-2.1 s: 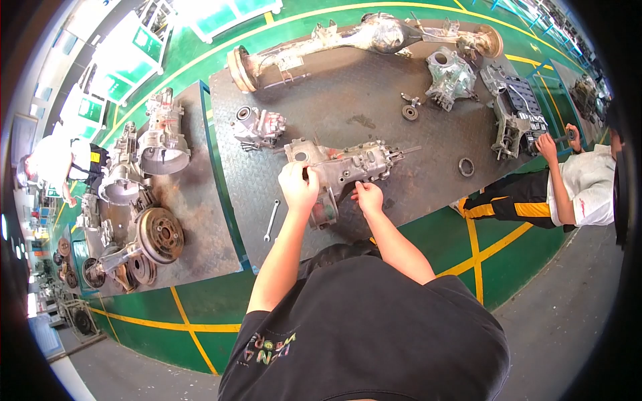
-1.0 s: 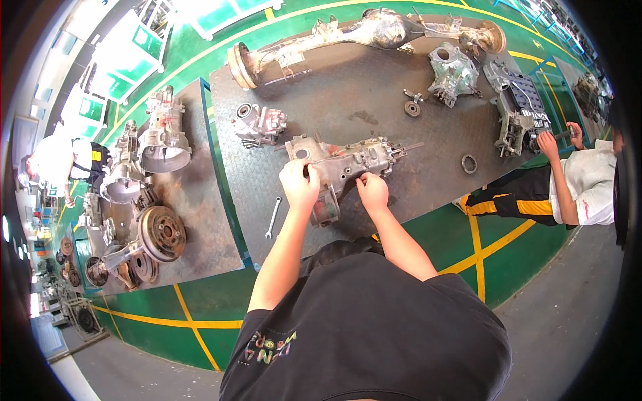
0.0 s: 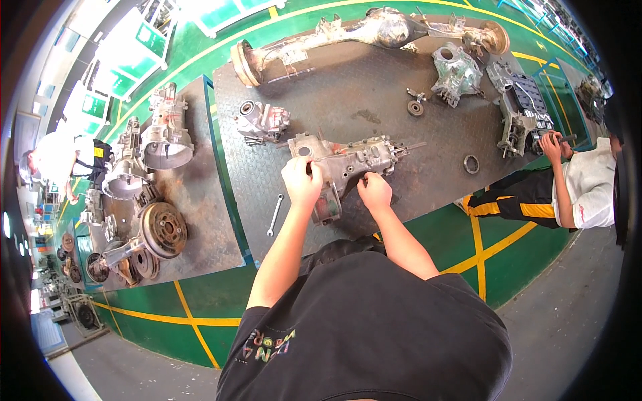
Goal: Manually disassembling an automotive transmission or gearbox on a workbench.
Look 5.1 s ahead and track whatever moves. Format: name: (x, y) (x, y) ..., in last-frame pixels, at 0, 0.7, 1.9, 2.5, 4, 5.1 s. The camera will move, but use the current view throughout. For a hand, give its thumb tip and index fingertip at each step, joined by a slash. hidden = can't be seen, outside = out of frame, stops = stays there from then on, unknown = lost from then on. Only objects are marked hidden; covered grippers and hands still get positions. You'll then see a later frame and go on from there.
small dark metal bolt: (364, 179) (363, 180) (363, 181) (376, 174) (374, 172) (372, 171)
right hand: (361, 181)/(367, 180) (360, 182)/(367, 178) (359, 180)/(366, 182) (374, 175)/(381, 178) (372, 176)/(379, 175) (369, 176)/(375, 176)

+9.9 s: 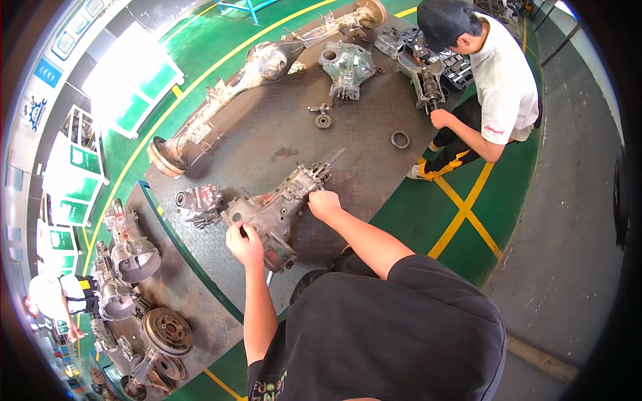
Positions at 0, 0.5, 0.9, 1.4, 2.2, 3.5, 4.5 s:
left hand: (245, 226)/(242, 224) (229, 226)/(229, 217) outside (180, 390)/outside (256, 220)/(238, 215) (253, 227)/(241, 222) (254, 227)/(243, 222)

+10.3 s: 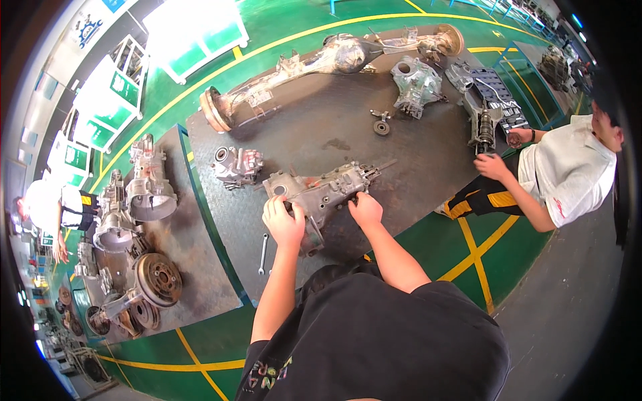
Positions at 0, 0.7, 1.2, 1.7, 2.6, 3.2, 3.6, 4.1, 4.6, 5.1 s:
right hand: (352, 201)/(357, 199) (348, 202)/(355, 202) (347, 202)/(354, 199) (348, 203)/(355, 202) (348, 203)/(355, 201) (349, 201)/(357, 201) (349, 204)/(356, 202) (351, 202)/(358, 200) (350, 199)/(356, 202) (338, 206)/(339, 217)

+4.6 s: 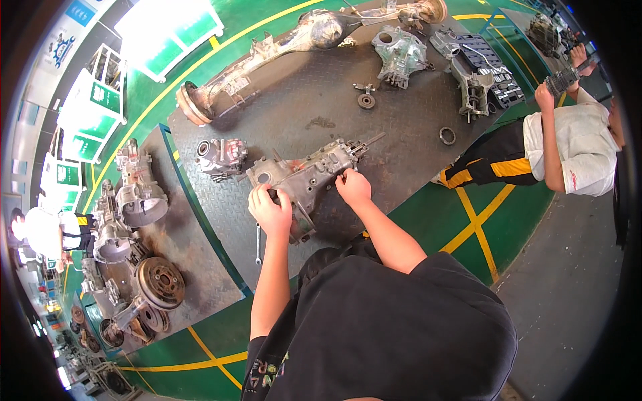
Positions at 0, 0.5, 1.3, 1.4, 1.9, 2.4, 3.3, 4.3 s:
left hand: (277, 191)/(268, 186) (279, 192)/(267, 186) (277, 192)/(269, 187) (279, 191)/(270, 187) (302, 191)/(283, 179) (303, 191)/(286, 178) (298, 192)/(282, 181) (292, 190)/(279, 179)
right hand: (340, 178)/(346, 181) (329, 187)/(331, 197) (328, 213)/(331, 220) (322, 234)/(326, 232) (312, 237)/(319, 236) (315, 236)/(318, 232) (312, 236)/(320, 236) (306, 237)/(311, 231)

